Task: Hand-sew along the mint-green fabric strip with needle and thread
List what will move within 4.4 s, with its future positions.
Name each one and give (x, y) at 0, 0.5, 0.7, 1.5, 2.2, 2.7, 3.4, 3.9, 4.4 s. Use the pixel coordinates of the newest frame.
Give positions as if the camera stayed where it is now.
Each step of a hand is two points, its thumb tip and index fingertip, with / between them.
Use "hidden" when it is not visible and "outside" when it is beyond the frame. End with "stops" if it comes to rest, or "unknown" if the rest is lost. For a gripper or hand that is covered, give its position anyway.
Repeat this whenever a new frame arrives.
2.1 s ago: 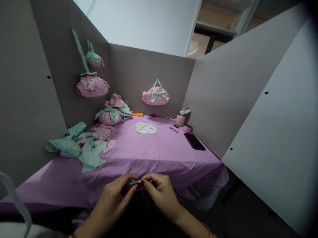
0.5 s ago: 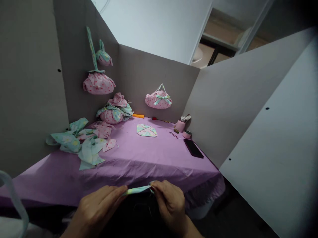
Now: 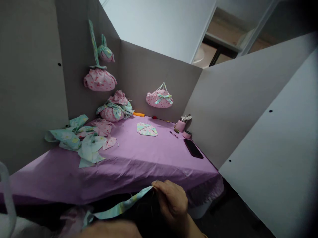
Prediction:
mint-green fabric strip: (128, 203) (137, 203) (145, 200) (149, 194) (144, 194) (145, 193) (141, 195) (148, 194) (144, 195)
right hand: (158, 189)/(153, 186) (162, 191)/(156, 188) (164, 191)/(157, 189) (161, 193)/(155, 190) (159, 195)/(154, 192) (158, 195)/(153, 192) (158, 195)/(153, 192) (159, 194)/(153, 193) (158, 196)/(153, 195)

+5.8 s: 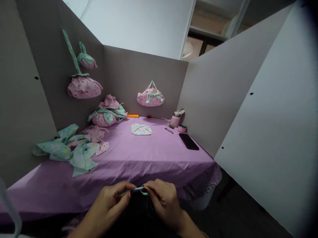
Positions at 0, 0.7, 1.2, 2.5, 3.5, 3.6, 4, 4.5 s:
sewing needle with thread: (147, 198) (146, 201) (146, 198) (146, 197) (139, 194) stops
left hand: (133, 192)/(142, 190) (132, 191)/(135, 198) unknown
right hand: (150, 189)/(144, 192) (148, 187)/(143, 192) (149, 186)/(144, 190) (147, 189)/(144, 196) (143, 195)/(135, 196) (144, 195)/(135, 194) stops

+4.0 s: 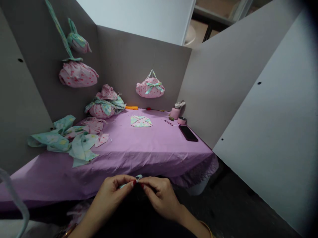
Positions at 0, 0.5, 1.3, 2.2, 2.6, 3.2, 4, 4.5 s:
mint-green fabric strip: (138, 179) (138, 178) (137, 181) (138, 185) (144, 180) (137, 175) (135, 173) (130, 170)
sewing needle with thread: (140, 184) (140, 183) (139, 182) (139, 179) (170, 153) (137, 179) (149, 154) (132, 182)
left hand: (136, 182)/(142, 180) (134, 182)/(141, 180) (134, 182)/(139, 184) (137, 185)/(144, 185) (135, 180)/(139, 184) (133, 178)/(139, 178) (133, 170)/(135, 172) (129, 167)/(129, 169)
right hand: (144, 186)/(134, 183) (144, 186)/(135, 181) (143, 184)/(138, 180) (139, 176)/(137, 182) (172, 147)/(174, 149) (137, 183)/(137, 187) (150, 152)/(149, 150) (133, 184)/(135, 188)

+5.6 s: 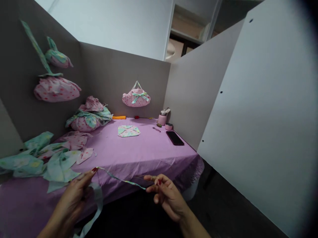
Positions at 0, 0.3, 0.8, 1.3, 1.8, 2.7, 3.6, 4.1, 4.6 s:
mint-green fabric strip: (103, 169) (103, 168) (102, 167) (106, 170) (112, 172) (111, 174) (101, 169) (98, 171) (100, 172)
sewing needle with thread: (153, 182) (152, 179) (161, 180) (161, 190) (132, 189) (118, 192) (136, 191) (139, 186) (131, 192)
left hand: (99, 170)/(97, 171) (97, 169)/(95, 168) (94, 170)/(93, 168) (99, 169)/(98, 169) (108, 172)/(107, 172) (111, 174)/(111, 174) (95, 171)/(93, 171) (89, 174)/(88, 171) (90, 174)/(91, 172)
right hand: (157, 181)/(156, 183) (156, 182)/(155, 182) (164, 181)/(162, 175) (165, 193)/(162, 190) (136, 190)/(132, 189) (119, 193)/(121, 193) (149, 197)/(148, 200) (156, 178)/(148, 174) (156, 178)/(142, 171)

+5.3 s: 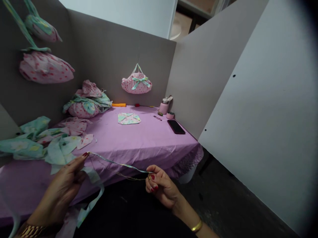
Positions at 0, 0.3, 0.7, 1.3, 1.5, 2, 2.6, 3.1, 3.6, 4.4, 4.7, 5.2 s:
mint-green fabric strip: (96, 155) (95, 154) (94, 154) (97, 154) (99, 156) (101, 158) (102, 159) (96, 161) (99, 162) stops
sewing needle with thread: (140, 178) (142, 176) (144, 176) (143, 180) (143, 182) (133, 189) (129, 190) (140, 175) (141, 168) (140, 178) (135, 181) (137, 179)
left hand: (90, 156)/(88, 156) (87, 155)/(86, 154) (85, 156)/(83, 155) (90, 155)/(89, 154) (93, 157)/(90, 158) (96, 159)/(93, 160) (96, 159)/(96, 160) (89, 163)/(88, 161) (93, 162)/(92, 163) stops
right hand: (151, 177)/(148, 170) (153, 178)/(150, 170) (155, 180)/(152, 171) (153, 181)/(149, 173) (149, 179)/(146, 178) (139, 191)/(135, 188) (134, 193)/(131, 191) (143, 175)/(144, 174) (153, 169)/(153, 170) (149, 173)/(145, 171) (144, 175)/(138, 180) (139, 180)/(140, 181)

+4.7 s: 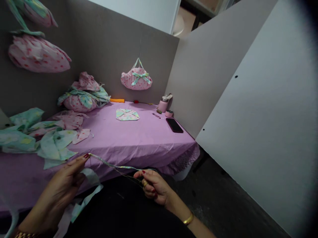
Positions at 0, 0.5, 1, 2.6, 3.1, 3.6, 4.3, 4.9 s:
mint-green fabric strip: (96, 157) (96, 156) (96, 157) (101, 158) (121, 181) (125, 182) (119, 179) (122, 176)
sewing needle with thread: (133, 178) (134, 175) (142, 171) (168, 175) (123, 177) (130, 168) (151, 160) (147, 138)
left hand: (92, 158)/(89, 158) (92, 157)/(90, 157) (92, 158)/(90, 158) (96, 157)/(95, 157) unknown
right hand: (142, 172)/(136, 176) (137, 177)/(138, 178) (147, 169)/(147, 174) (166, 173)/(171, 176) (123, 178)/(117, 179) (130, 164)/(122, 178) (153, 157)/(153, 160) (152, 135)/(148, 137)

